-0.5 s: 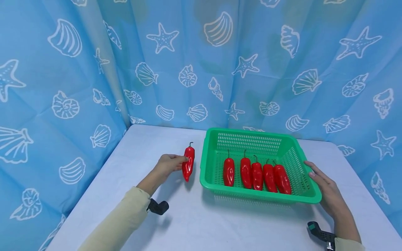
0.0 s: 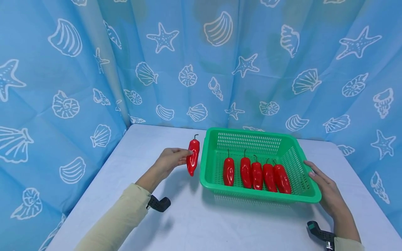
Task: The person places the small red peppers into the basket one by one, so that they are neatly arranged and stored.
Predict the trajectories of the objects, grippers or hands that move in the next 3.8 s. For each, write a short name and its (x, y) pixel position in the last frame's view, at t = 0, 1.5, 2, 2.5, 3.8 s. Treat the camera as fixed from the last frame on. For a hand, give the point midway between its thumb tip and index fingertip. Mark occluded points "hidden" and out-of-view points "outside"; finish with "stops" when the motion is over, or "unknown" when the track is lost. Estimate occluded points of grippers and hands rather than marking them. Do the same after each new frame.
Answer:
small red pepper: (193, 156) (224, 154) (231, 158) (235, 162) (235, 171)
left hand: (194, 151) (222, 148) (230, 152) (234, 156) (227, 147)

